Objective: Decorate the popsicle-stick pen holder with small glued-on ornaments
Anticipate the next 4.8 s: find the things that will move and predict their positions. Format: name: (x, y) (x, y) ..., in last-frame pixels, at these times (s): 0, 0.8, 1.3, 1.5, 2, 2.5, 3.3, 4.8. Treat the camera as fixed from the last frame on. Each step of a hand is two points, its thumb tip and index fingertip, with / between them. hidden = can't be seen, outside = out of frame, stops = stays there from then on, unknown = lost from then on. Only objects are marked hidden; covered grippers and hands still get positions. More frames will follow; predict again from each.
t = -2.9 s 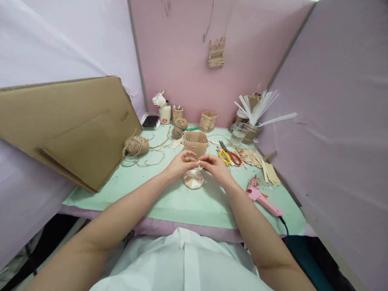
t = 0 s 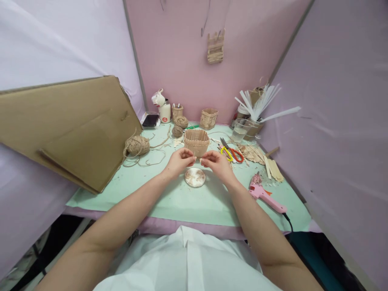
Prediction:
small pale ornament: (201, 161) (201, 160) (200, 160) (198, 163) (196, 173) hidden hidden hidden
right hand: (201, 160)/(203, 158) (200, 159)/(201, 159) (200, 160)/(200, 160) (200, 164)/(197, 163) (200, 171)/(198, 175) (200, 160)/(199, 161) (199, 160)/(199, 159) (202, 161)/(201, 164)

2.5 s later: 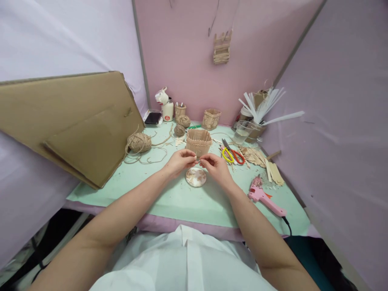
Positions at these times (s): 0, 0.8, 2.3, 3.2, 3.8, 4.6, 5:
small pale ornament: (197, 158) (200, 160) (201, 162) (195, 159) (195, 157) (192, 155) (189, 153)
left hand: (199, 158)/(195, 156) (202, 160)/(197, 156) (202, 162)/(198, 159) (197, 159)/(195, 157) (197, 157)/(194, 156) (195, 154)/(191, 155) (192, 152)/(188, 151)
right hand: (202, 160)/(200, 161) (201, 160)/(200, 159) (203, 161)/(202, 164) (204, 166)/(204, 168) (212, 169)/(211, 172) (260, 197)/(265, 193) (264, 193)/(261, 192)

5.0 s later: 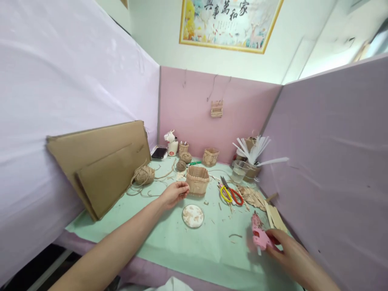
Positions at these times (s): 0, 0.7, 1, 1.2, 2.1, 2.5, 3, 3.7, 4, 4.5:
pink hot glue gun: (260, 237) (217, 201) (218, 203) (217, 204) (218, 204) (217, 204) (217, 204) (216, 205) (214, 206) (248, 233)
right hand: (265, 241)/(263, 241) (218, 206)/(211, 209) (221, 207)/(212, 211) (220, 207)/(211, 213) (220, 207)/(212, 216) (220, 207)/(212, 216) (221, 207)/(212, 216) (220, 208)/(212, 217) (217, 210)/(211, 218) (253, 239)/(254, 235)

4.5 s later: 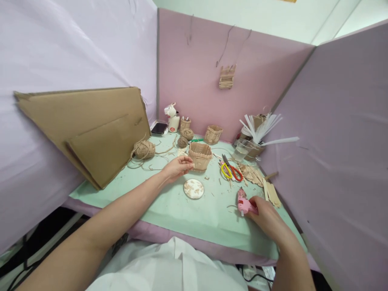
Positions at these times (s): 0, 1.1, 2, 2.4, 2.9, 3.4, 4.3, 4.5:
left hand: (195, 165)/(191, 161) (197, 168)/(193, 164) (198, 168)/(193, 164) (198, 169)/(193, 165) (198, 169)/(193, 165) (198, 169)/(194, 166) (198, 168)/(196, 166) (197, 170)/(196, 171)
right hand: (248, 210)/(249, 207) (219, 186)/(220, 189) (199, 168)/(199, 168) (198, 168)/(198, 169) (198, 168)/(198, 169) (198, 169)/(198, 170) stops

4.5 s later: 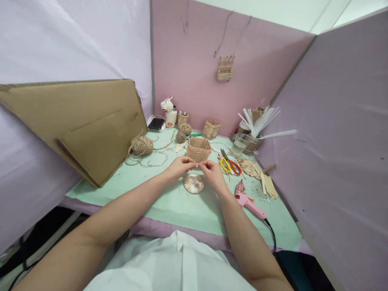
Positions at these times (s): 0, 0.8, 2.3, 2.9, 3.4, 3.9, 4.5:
small pale ornament: (198, 165) (197, 164) (195, 164) (198, 167) (199, 166) (190, 153) (190, 154)
left hand: (197, 165)/(196, 166) (197, 163)/(196, 163) (195, 162)/(194, 163) (197, 169)/(198, 167) (198, 168)/(199, 167) (189, 153)/(189, 154) (189, 153)/(189, 156)
right hand: (199, 164)/(198, 167) (197, 165)/(197, 168) (199, 166)/(197, 167) (200, 170)/(198, 172) (201, 167)/(199, 170) (250, 211)/(252, 204) (247, 207)/(249, 199)

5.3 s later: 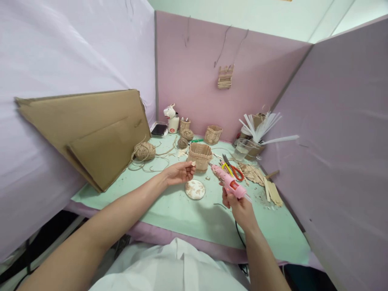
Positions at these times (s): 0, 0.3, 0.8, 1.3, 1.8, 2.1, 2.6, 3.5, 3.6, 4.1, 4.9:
pink hot glue gun: (230, 184) (220, 185) (218, 185) (217, 185) (217, 185) (217, 185) (230, 183) (237, 205) stops
popsicle-stick pen holder: (200, 157) (200, 157) (200, 157) (200, 157) (200, 157) (200, 157) (200, 157) (200, 156) (201, 156) (203, 166) (204, 168)
right hand: (226, 190)/(223, 190) (218, 191)/(215, 188) (216, 190)/(214, 189) (215, 190)/(214, 189) (215, 190)/(214, 189) (216, 191)/(215, 189) (228, 190)/(229, 188) (205, 162)/(210, 139) (202, 162)/(207, 141) (204, 158)/(210, 155) (206, 162)/(212, 160)

